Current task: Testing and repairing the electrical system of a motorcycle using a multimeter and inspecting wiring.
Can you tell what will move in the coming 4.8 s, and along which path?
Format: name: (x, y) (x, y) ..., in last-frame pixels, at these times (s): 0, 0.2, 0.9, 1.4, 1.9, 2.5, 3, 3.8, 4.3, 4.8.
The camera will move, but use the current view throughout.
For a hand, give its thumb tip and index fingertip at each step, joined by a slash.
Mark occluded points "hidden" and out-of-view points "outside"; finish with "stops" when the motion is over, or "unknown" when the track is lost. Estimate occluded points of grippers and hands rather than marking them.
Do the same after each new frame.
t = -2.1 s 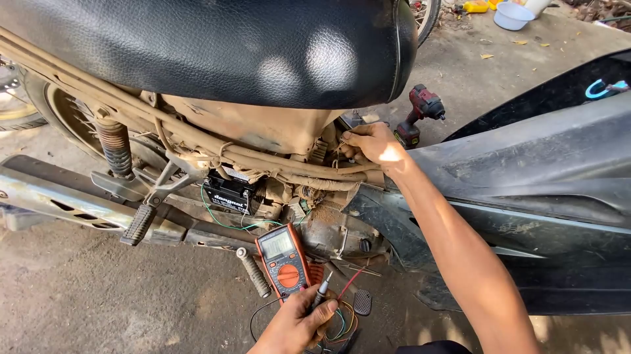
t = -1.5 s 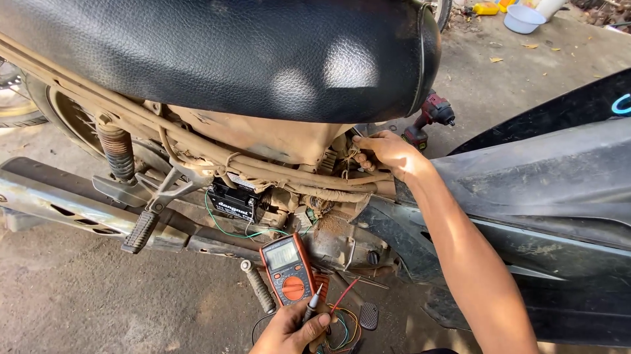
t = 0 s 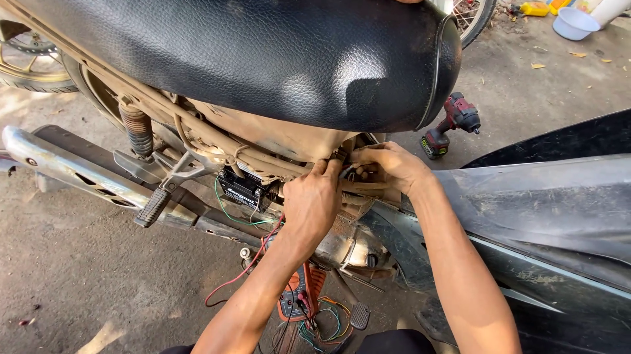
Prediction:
grey test probe with black lead: (340, 175) (340, 172) (331, 191) (347, 171) (346, 174) (348, 175) (351, 173) hidden hidden hidden
dusty wiring harness connector: (352, 164) (353, 159) (360, 152) (354, 156) (349, 161) (347, 162) (347, 162) (366, 162) (350, 164) (353, 164)
left hand: (334, 181)/(337, 171) (334, 178)/(335, 169) (328, 193)/(328, 176) (338, 175)/(342, 161) (339, 182)/(339, 170) (337, 178)/(337, 174) (339, 173)/(337, 175) (348, 168)/(347, 167) (348, 165)/(343, 147) (338, 204)/(348, 186)
right hand: (351, 156)/(349, 157) (353, 151)/(354, 157) (354, 151)/(353, 151) (354, 151)/(351, 153) (350, 161)/(346, 154) (350, 160)/(348, 154) (347, 159)/(346, 151) (357, 170)/(351, 162) (349, 161)/(348, 161) (351, 159)/(355, 158)

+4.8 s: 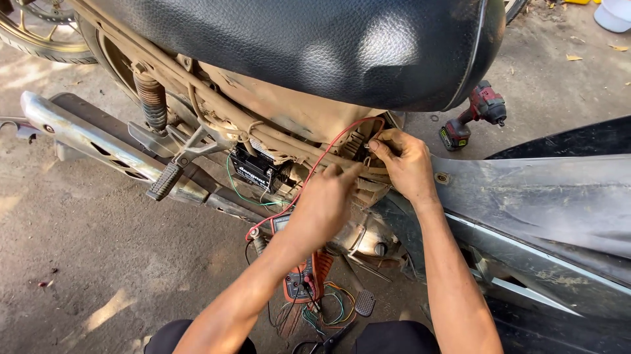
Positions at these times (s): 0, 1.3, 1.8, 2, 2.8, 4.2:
grey test probe with black lead: hidden (352, 159) (357, 158) (366, 154) (380, 151) (377, 153)
test probe with red lead: (376, 135) (391, 123) (388, 124) (391, 120) (392, 124) (393, 125)
left hand: (351, 187)/(362, 170) (368, 155)/(366, 144) (362, 156)/(363, 143) (355, 155)/(365, 145) (356, 152)/(362, 156) (352, 146)/(357, 155)
right hand: (367, 142)/(372, 141) (377, 139)/(379, 142) (376, 140)/(379, 140) (378, 142)/(380, 139) (380, 143)/(378, 144) (383, 140)/(382, 138)

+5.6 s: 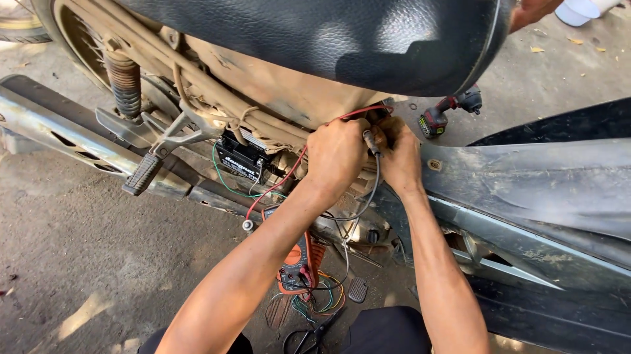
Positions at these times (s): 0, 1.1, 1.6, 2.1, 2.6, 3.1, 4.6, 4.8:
grey test probe with black lead: (370, 141) (367, 143) (369, 141) (373, 139) (378, 137) (380, 136) (349, 149) (349, 149)
left hand: (354, 140)/(362, 138) (360, 137)/(367, 133) (357, 138)/(365, 137) (358, 139)/(362, 141) (363, 139)/(365, 139) (366, 136)/(366, 140) (359, 144)/(362, 131) (359, 142)/(361, 129)
right hand: (376, 127)/(377, 127) (372, 123)/(371, 124) (365, 123)/(366, 123) (371, 125)/(371, 125) (372, 126)/(371, 123) (372, 126)/(373, 124) (384, 113)/(384, 117) (383, 111)/(382, 116)

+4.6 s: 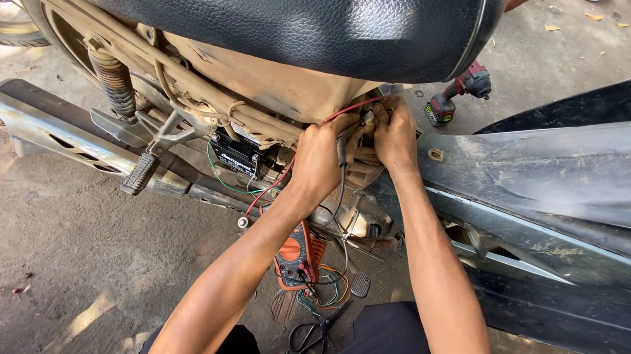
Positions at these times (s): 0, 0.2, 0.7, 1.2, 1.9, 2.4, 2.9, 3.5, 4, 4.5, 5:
grey test probe with black lead: (343, 143) (343, 143) (348, 138) (346, 138) (353, 138) (355, 137) (358, 135) (359, 134) (359, 133) (359, 133) (355, 136)
right hand: (381, 103)/(382, 107) (380, 101)/(379, 106) (370, 112)/(366, 120) (375, 111)/(367, 121) (367, 113)/(370, 117) stops

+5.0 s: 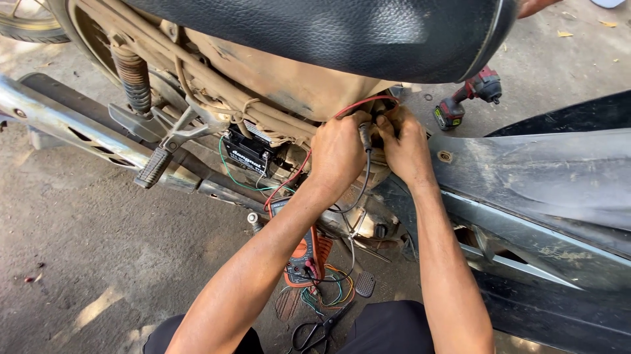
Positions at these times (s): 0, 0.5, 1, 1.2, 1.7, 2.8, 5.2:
grey test probe with black lead: (365, 136) (365, 135) (368, 135) (368, 135) (370, 134) (368, 133) (146, 291)
test probe with red lead: (395, 102) (395, 101) (392, 101) (392, 101) (393, 101) (394, 103) (180, 296)
left hand: (364, 131)/(368, 126) (362, 130)/(367, 124) (364, 130)/(370, 126) (364, 130)/(371, 125) (362, 131)/(369, 125) (363, 132)/(367, 126) (174, 273)/(196, 272)
right hand: (377, 115)/(383, 119) (377, 115)/(381, 120) (377, 118)/(384, 120) (377, 115)/(384, 119) (380, 118)/(385, 121) (379, 119)/(385, 121) (331, 186)/(349, 174)

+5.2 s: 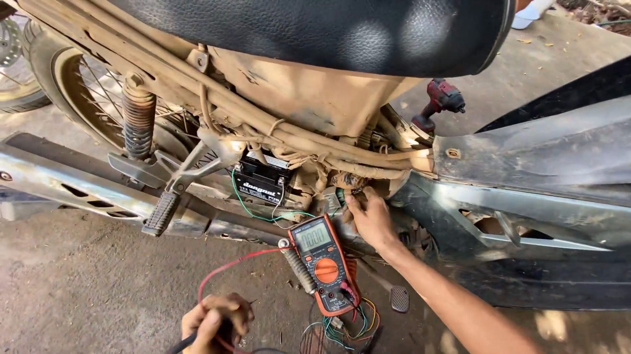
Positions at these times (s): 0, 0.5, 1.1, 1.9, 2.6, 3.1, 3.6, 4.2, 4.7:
orange digital multimeter: (322, 265) (322, 265) (338, 274) hidden hidden outside stops
grey test probe with black lead: (187, 341) (257, 296) (257, 296) hidden hidden hidden hidden hidden hidden
test probe with red lead: (225, 340) (210, 317) hidden hidden hidden hidden hidden hidden hidden
grey finned regulator with green plug: (334, 200) (341, 206) (337, 210) (333, 204) (338, 208) (344, 207) (345, 204) stops
left hand: (215, 315)/(236, 310) (239, 320)/(214, 301) (318, 277)/(305, 274) (424, 282)/(414, 280) unknown
right hand: (349, 200)/(361, 187) (361, 201)/(356, 203) (362, 200)/(358, 204) (356, 192)/(351, 204) (363, 196)/(355, 206) (367, 193)/(361, 207) (364, 215)/(357, 199) (360, 209)/(355, 200) (361, 209)/(353, 201)

